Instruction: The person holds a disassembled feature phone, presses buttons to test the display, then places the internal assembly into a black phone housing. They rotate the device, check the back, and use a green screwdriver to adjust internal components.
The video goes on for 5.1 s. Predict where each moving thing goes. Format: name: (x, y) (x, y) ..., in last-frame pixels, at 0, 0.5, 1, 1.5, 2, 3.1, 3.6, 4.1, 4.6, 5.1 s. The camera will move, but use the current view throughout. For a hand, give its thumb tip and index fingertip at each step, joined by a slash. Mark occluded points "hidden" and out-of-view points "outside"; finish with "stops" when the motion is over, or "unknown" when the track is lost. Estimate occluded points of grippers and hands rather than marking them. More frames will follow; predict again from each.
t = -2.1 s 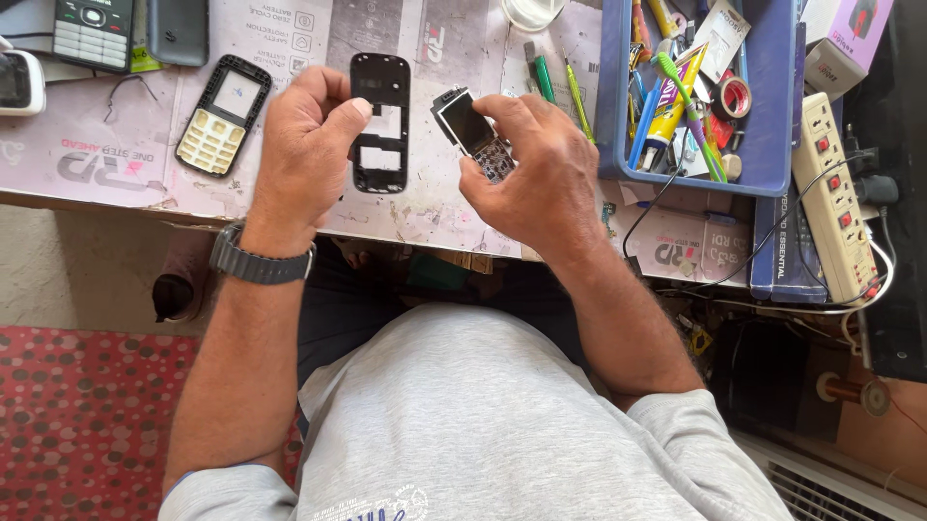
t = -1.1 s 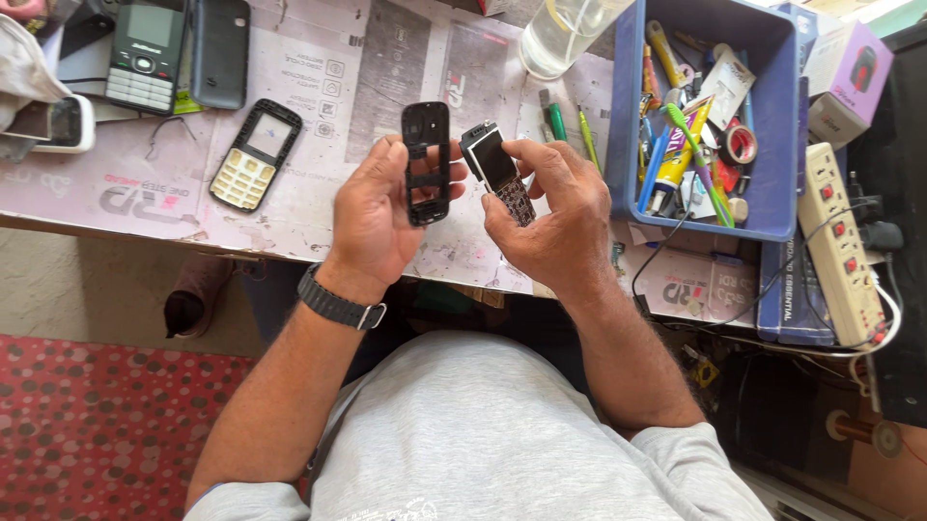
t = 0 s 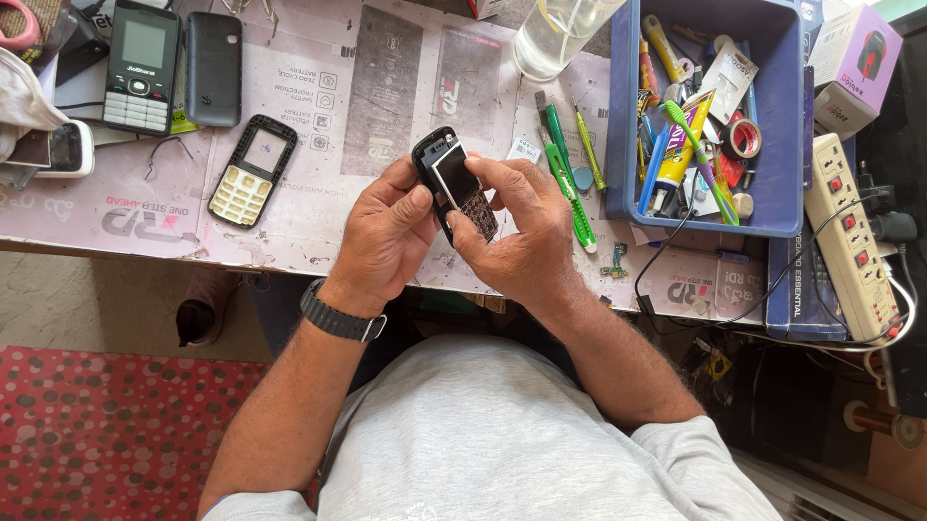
black phone housing frame: (437, 185) (429, 178) (432, 179) (453, 188) (450, 187) (451, 184) (448, 184) (452, 187) (453, 186) (461, 194)
phone circuit board with screen: (461, 190) (508, 173) (538, 160) (517, 174) (471, 190) (470, 187) (471, 187) (472, 189) (468, 184) (467, 196)
left hand: (420, 190)/(442, 159) (394, 167)/(426, 137) (405, 172)/(430, 140) (430, 192)/(447, 150) (440, 203)/(448, 146) (440, 201)/(451, 146) (441, 203)/(450, 146) (445, 205)/(451, 148) (442, 195)/(455, 149) (433, 184)/(451, 155)
right hand: (456, 218)/(468, 160) (513, 192)/(517, 145) (567, 168)/(531, 139) (539, 185)/(517, 152) (467, 215)/(478, 168) (464, 214)/(475, 166) (462, 218)/(478, 168) (460, 223)/(477, 171) (455, 221)/(474, 166) (484, 222)/(493, 173)

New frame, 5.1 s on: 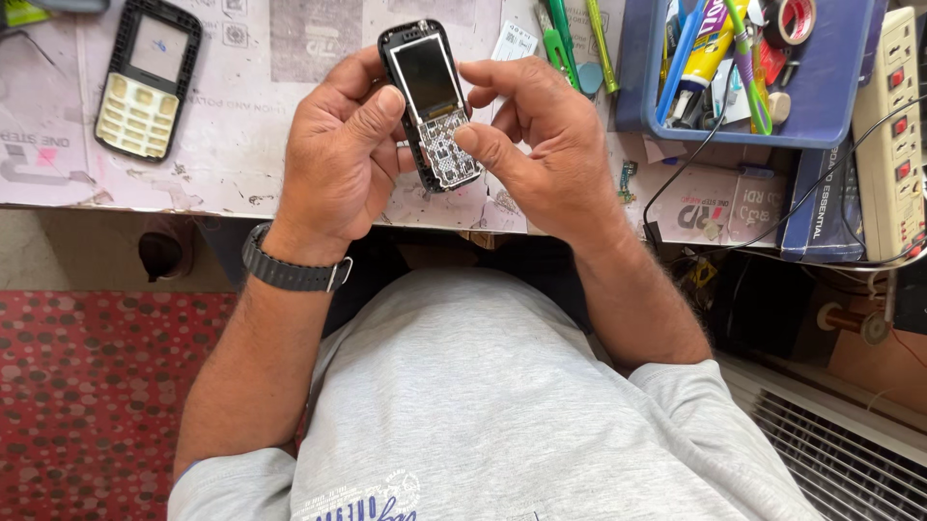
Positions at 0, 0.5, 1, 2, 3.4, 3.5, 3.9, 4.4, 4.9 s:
black phone housing frame: (427, 106) (433, 108) (442, 99) (453, 102) (447, 101) (447, 102) (442, 86) (439, 83) (406, 55)
phone circuit board with screen: (435, 109) (440, 112) (447, 105) (458, 106) (451, 103) (451, 103) (449, 87) (445, 84) (411, 55)
left hand: (388, 92)/(412, 49) (399, 98)/(413, 46) (422, 142)/(427, 63) (441, 160)/(437, 69) (438, 145)/(448, 77) (438, 147)/(447, 76) (442, 133)/(443, 63) (437, 135)/(437, 61) (425, 115)/(402, 45)
right hand: (458, 143)/(467, 74) (470, 153)/(475, 74) (475, 140)/(473, 71) (479, 148)/(473, 63) (478, 141)/(467, 53) (478, 143)/(467, 51) (466, 163)/(488, 33) (457, 164)/(493, 29) (457, 154)/(465, 79)

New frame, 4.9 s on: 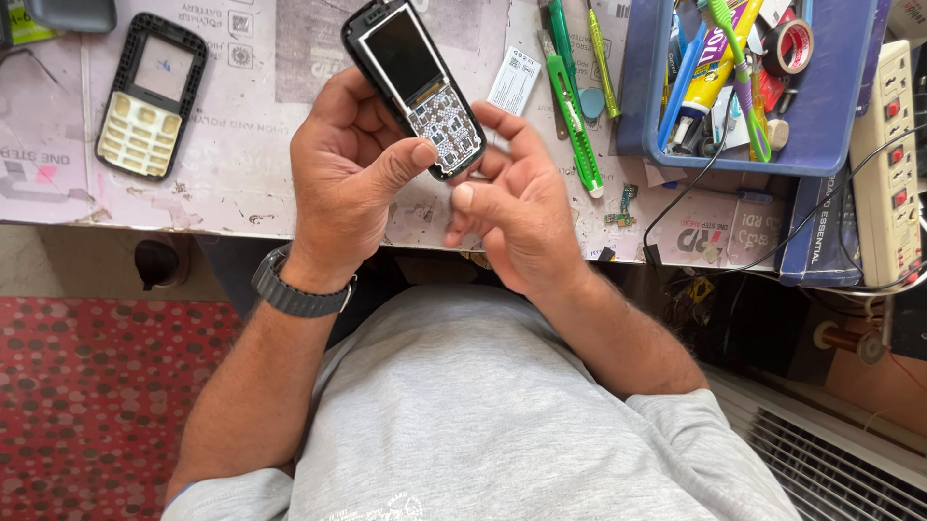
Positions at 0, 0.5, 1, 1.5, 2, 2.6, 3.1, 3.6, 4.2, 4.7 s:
black phone housing frame: (414, 90) (410, 83) (418, 83) (416, 84) (418, 83) (433, 106) (441, 117) (448, 120) stops
phone circuit board with screen: (419, 90) (416, 85) (423, 86) (422, 87) (423, 86) (437, 110) (445, 120) (451, 124) stops
left hand: (432, 150)/(410, 79) (433, 147)/(405, 78) (437, 149)/(411, 83) (436, 149)/(412, 78) (435, 147)/(413, 80) (441, 153)/(430, 88) (451, 159)/(446, 96) (459, 158)/(454, 103) (453, 156)/(452, 108) (453, 157)/(454, 115)
right hand: (463, 188)/(472, 110) (461, 176)/(458, 146) (462, 172)/(458, 144) (464, 168)/(457, 143) (463, 172)/(460, 146) (482, 171)/(469, 144) (473, 170)/(460, 150) (475, 163)/(462, 145) (469, 165)/(462, 151) (467, 165)/(461, 150)

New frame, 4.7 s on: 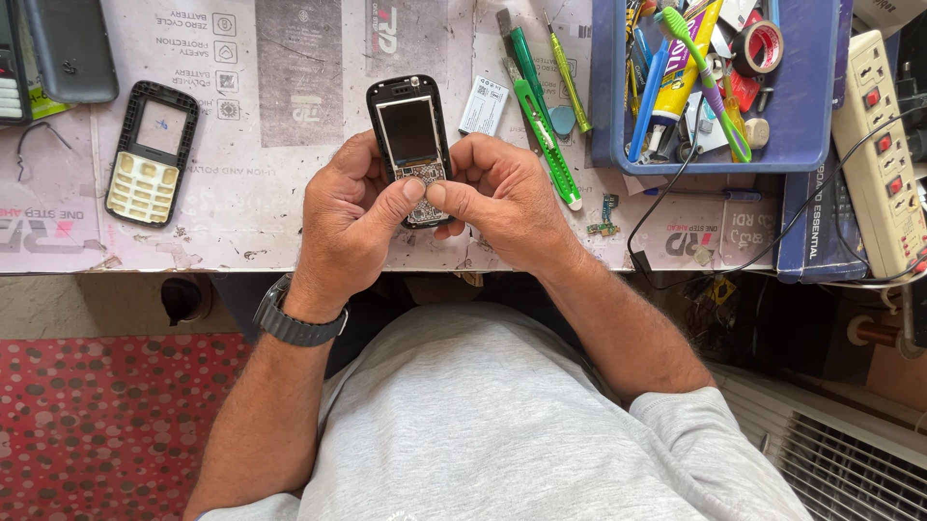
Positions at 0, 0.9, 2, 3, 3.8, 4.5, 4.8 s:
left hand: (418, 184)/(416, 143) (412, 181)/(418, 138) (401, 208)/(420, 143) (385, 206)/(405, 144) (391, 203)/(410, 141) stops
right hand: (434, 190)/(429, 176) (432, 185)/(421, 177) (443, 201)/(461, 183) (451, 172)/(450, 125) (443, 174)/(453, 122) (442, 167)/(442, 120) (454, 147)/(442, 120)

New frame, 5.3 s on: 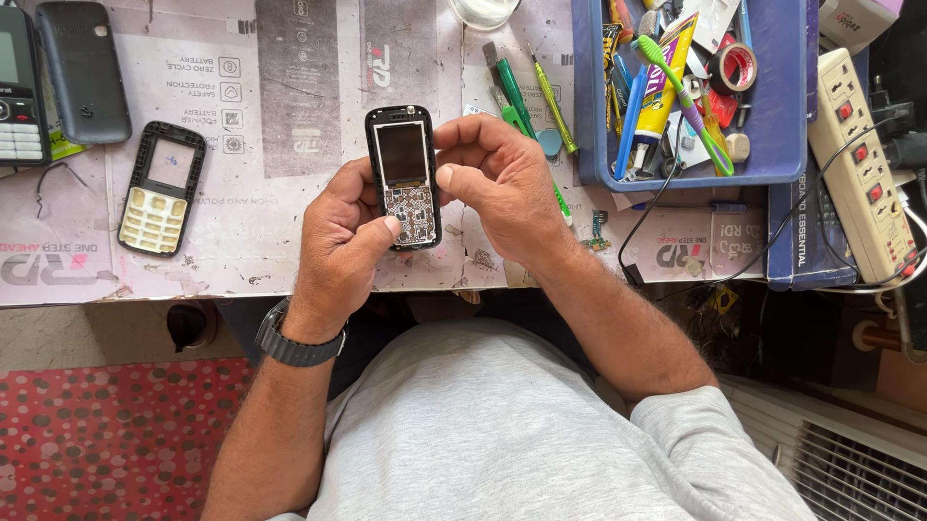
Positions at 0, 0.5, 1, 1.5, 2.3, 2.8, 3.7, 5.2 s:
black phone housing frame: (403, 177) (405, 177) (407, 181) (401, 179) (405, 180) (406, 184) (404, 177) (417, 205)
phone circuit board with screen: (406, 181) (408, 182) (410, 184) (404, 182) (409, 183) (410, 188) (404, 179) (420, 205)
left hand: (392, 223)/(406, 164) (394, 223)/(408, 164) (396, 224)/(408, 168) (390, 221)/(401, 166) (394, 223)/(405, 168) (394, 229)/(407, 172) (383, 233)/(402, 162) (398, 180)/(401, 171)
right hand: (440, 174)/(433, 142) (438, 175)/(430, 144) (438, 168)/(428, 145) (440, 173)/(421, 146) (441, 166)/(424, 147) (446, 168)/(428, 119) (440, 236)/(435, 233) (422, 165)/(408, 143)

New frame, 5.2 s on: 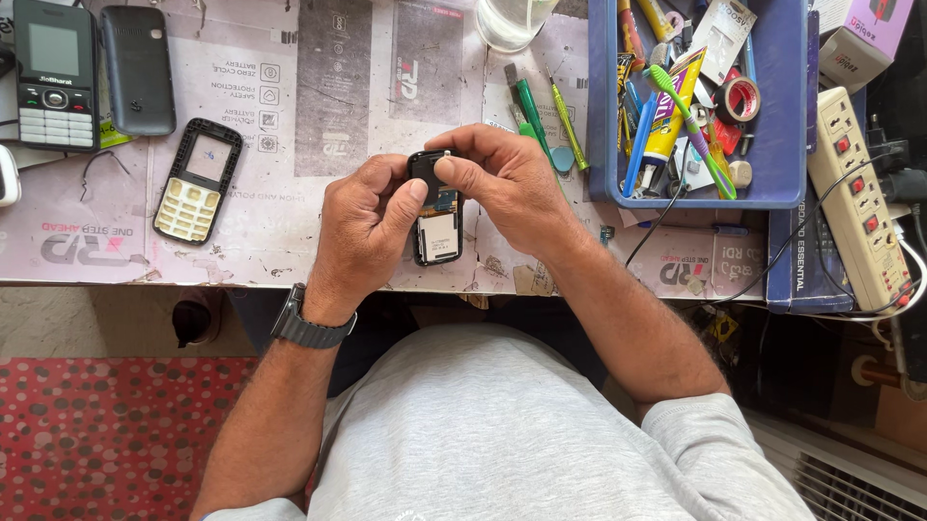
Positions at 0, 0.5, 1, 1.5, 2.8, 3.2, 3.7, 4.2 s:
black phone housing frame: (435, 207) (431, 207) (430, 200) (429, 200) (421, 180) (422, 180) (421, 182) (428, 199)
phone circuit board with screen: (437, 207) (434, 205) (433, 200) (432, 201) (424, 180) (425, 180) (423, 182) (431, 199)
left hand: (420, 183)/(422, 175) (421, 172)/(426, 169) (415, 170)/(423, 164) (412, 178)/(418, 172) (407, 161)/(414, 149) (406, 159)/(411, 147) (403, 159)/(407, 149) (416, 157)/(420, 150)
right hand: (443, 169)/(430, 150) (435, 171)/(425, 158) (436, 160)/(426, 149) (431, 162)/(426, 149) (442, 142)/(425, 135) (450, 142)/(426, 132) (447, 142)/(426, 129) (445, 173)/(430, 148)

